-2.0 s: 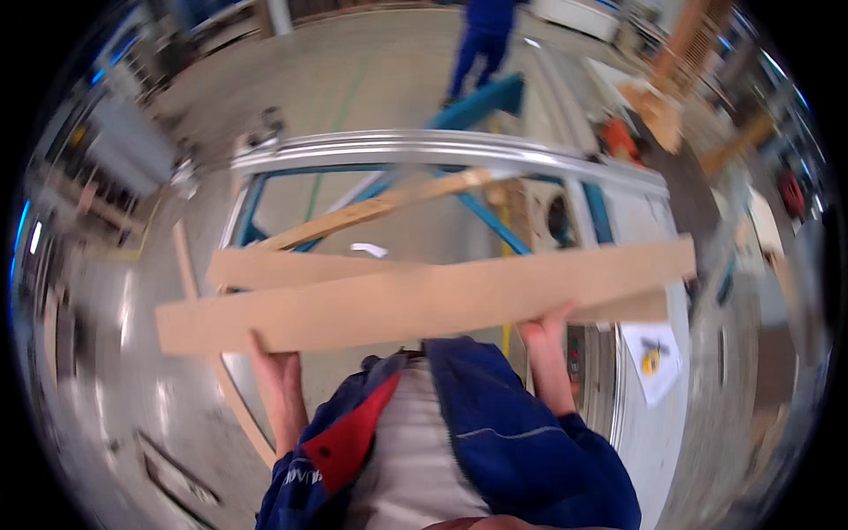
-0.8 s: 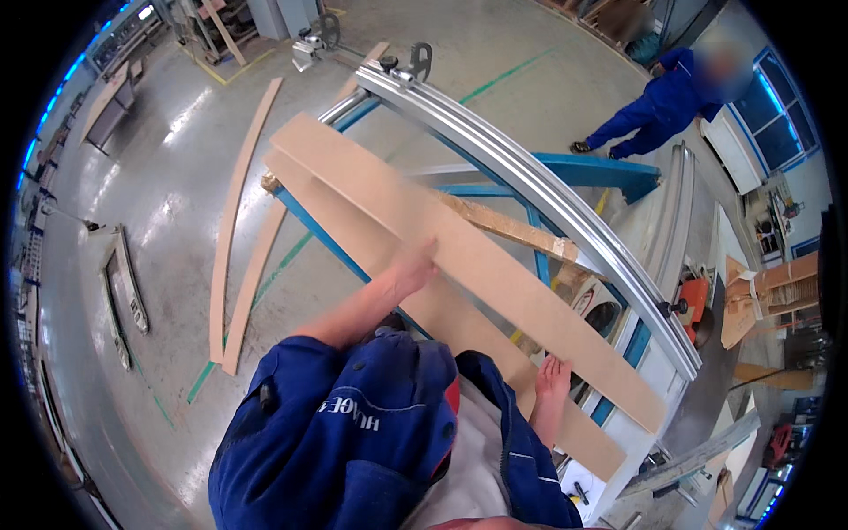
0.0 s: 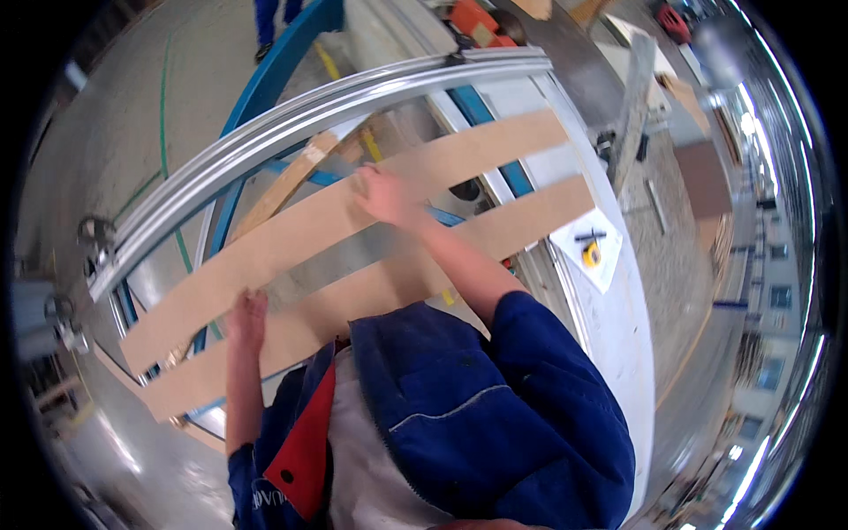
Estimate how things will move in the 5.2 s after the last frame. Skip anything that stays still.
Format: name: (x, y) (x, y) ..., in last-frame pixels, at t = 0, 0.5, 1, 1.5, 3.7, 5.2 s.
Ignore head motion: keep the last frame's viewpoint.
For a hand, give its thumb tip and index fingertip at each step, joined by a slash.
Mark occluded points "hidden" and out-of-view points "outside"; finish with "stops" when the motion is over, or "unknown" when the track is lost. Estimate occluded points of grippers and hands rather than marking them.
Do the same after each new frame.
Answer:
long tan wooden board: (338, 212) (361, 210) (373, 203) (368, 210) hidden (303, 198)
left hand: (242, 290)/(251, 282) (340, 226)/(332, 199) stops
right hand: (362, 194)/(362, 170) (553, 491)/(518, 490) (618, 499)/(605, 499) (690, 405)/(681, 402) (355, 267)/(345, 229) (452, 150)/(444, 149)

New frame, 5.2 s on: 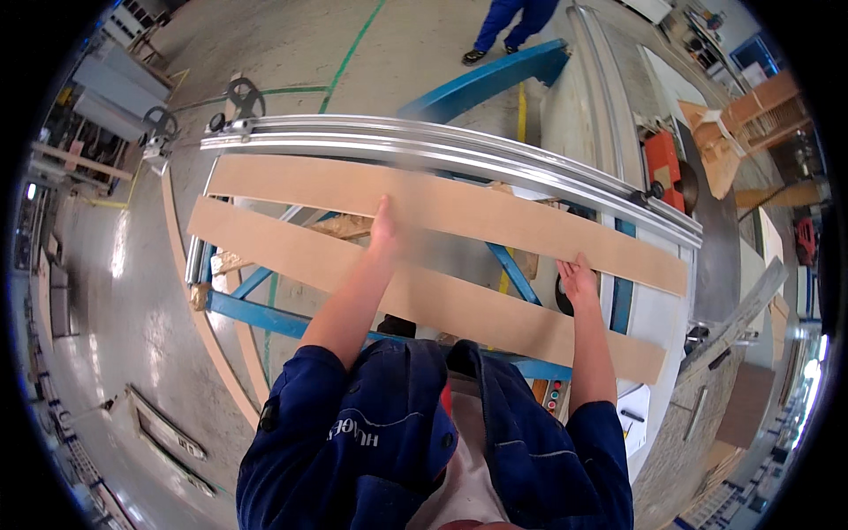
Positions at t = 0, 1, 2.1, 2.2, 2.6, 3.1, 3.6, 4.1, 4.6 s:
long tan wooden board: (444, 207) (484, 201) (453, 197) (464, 198) (507, 204) (499, 205) (447, 195) (446, 192) (499, 205)
left hand: (385, 195)/(396, 192) (353, 194)/(339, 190) (338, 203)/(326, 198) (320, 205)/(314, 205) (299, 187)/(285, 185) (293, 193)/(281, 193) (307, 192)/(279, 197) (306, 191)/(278, 197) (293, 187)/(271, 190)
right hand: (583, 253)/(575, 246) (576, 240)/(571, 236) (581, 246)/(572, 238) (577, 244)/(571, 238) (627, 262)/(638, 270) (627, 261)/(635, 263) (635, 263)/(643, 263) (632, 264)/(639, 260) (626, 264)/(638, 264)

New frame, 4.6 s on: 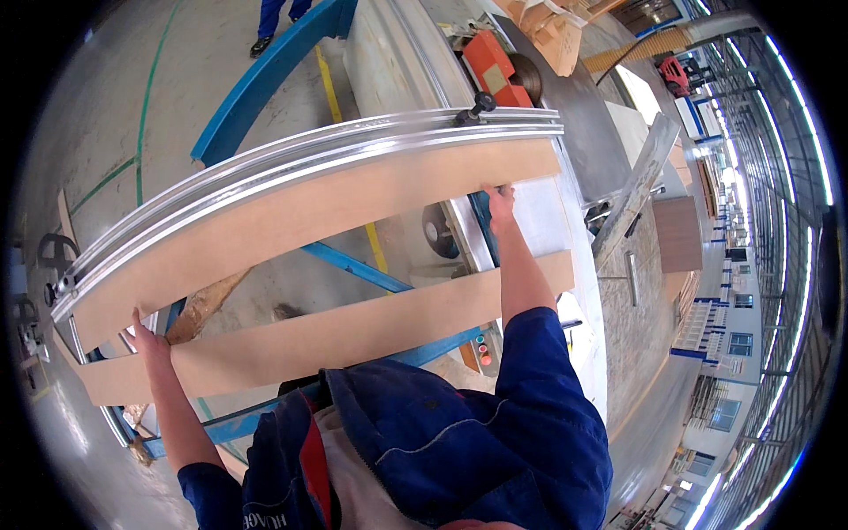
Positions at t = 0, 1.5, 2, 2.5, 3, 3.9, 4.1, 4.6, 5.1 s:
long tan wooden board: (311, 207) (287, 222) (270, 225) (269, 223) (278, 222) (318, 209) (321, 207) (286, 221) (274, 226)
left hand: (133, 309)/(121, 321) (126, 325)/(132, 323) (140, 314)/(125, 334) (141, 311)/(126, 331) (141, 309)/(125, 328) (128, 311)/(119, 335) (128, 312)/(118, 337) (127, 316)/(135, 318) (136, 310)/(124, 332)
right hand: (483, 186)/(497, 178) (498, 180)/(517, 180) (500, 176)/(524, 177) (500, 177)/(524, 178) unknown

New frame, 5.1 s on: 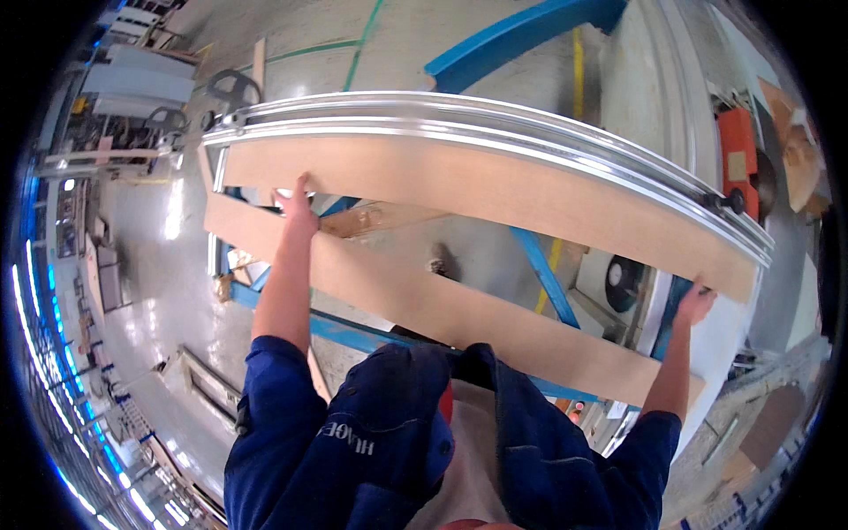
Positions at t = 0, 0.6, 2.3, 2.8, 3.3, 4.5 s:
long tan wooden board: (488, 184) (518, 173) hidden hidden hidden hidden
left hand: (298, 178)/(274, 189) (282, 159)/(299, 149) outside (462, 527)/(481, 524) (490, 462)/(505, 461) (508, 415)/(523, 409)
right hand: (699, 271)/(711, 281) (660, 279)/(685, 277) unknown

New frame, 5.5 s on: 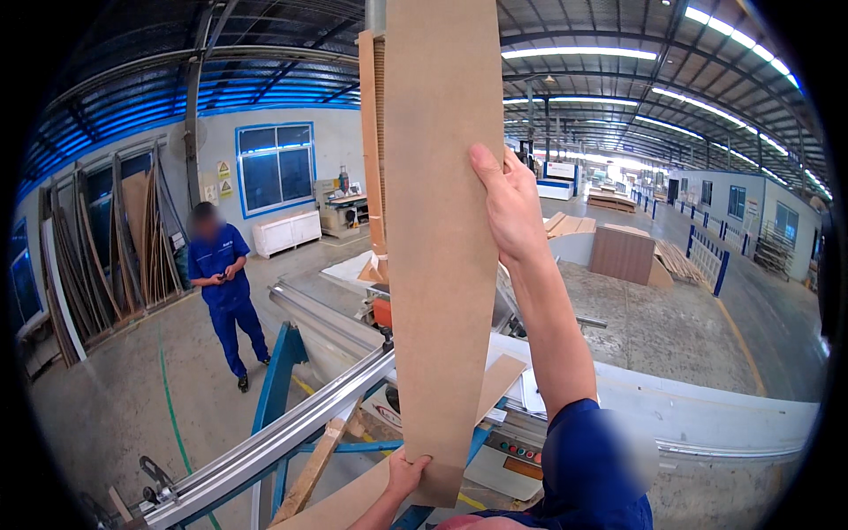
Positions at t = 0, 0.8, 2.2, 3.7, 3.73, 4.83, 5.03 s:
long tan wooden board: (445, 205) (433, 217) (415, 349) (331, 370) stops
left hand: (428, 459)/(428, 450) (426, 462)/(428, 454) (359, 467)/(346, 423) (267, 498)/(268, 472) stops
right hand: (478, 146)/(459, 140) (465, 145)/(449, 140) (469, 315)/(459, 314) (366, 427)/(364, 434) (366, 428)/(365, 436) (367, 419)/(362, 423) (367, 418)/(363, 421)

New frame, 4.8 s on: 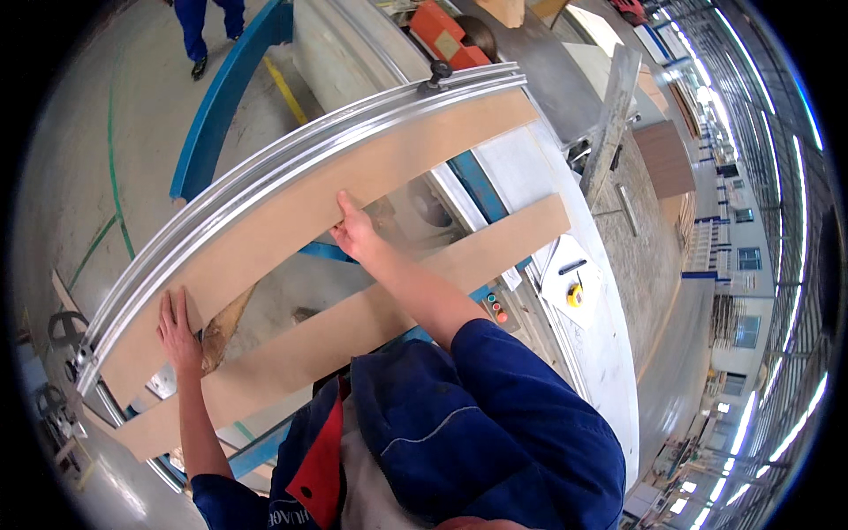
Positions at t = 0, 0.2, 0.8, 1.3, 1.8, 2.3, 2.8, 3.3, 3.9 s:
long tan wooden board: (298, 217) (315, 224) (525, 286) (640, 414) (671, 442) (625, 406) (646, 446) (646, 446) hidden
long tan wooden board: (355, 327) (355, 327) (355, 327) (355, 327) (355, 327) (355, 327) (350, 302) (345, 275) (315, 231)
left hand: (181, 329)/(178, 291) (182, 324)/(179, 290) (124, 344)/(88, 326) (244, 225)/(236, 226) (485, 328)/(474, 329) (411, 341)/(408, 337) (222, 398)/(231, 392) (228, 357)/(233, 340) (236, 306)/(249, 298)
right hand: (342, 193)/(332, 193) (343, 194)/(334, 192) (524, 277)/(507, 256) (573, 386)/(565, 374) (516, 377)/(506, 361) (548, 382)/(540, 373) (450, 313)/(439, 310) (431, 253)/(423, 251) (410, 197)/(401, 197)

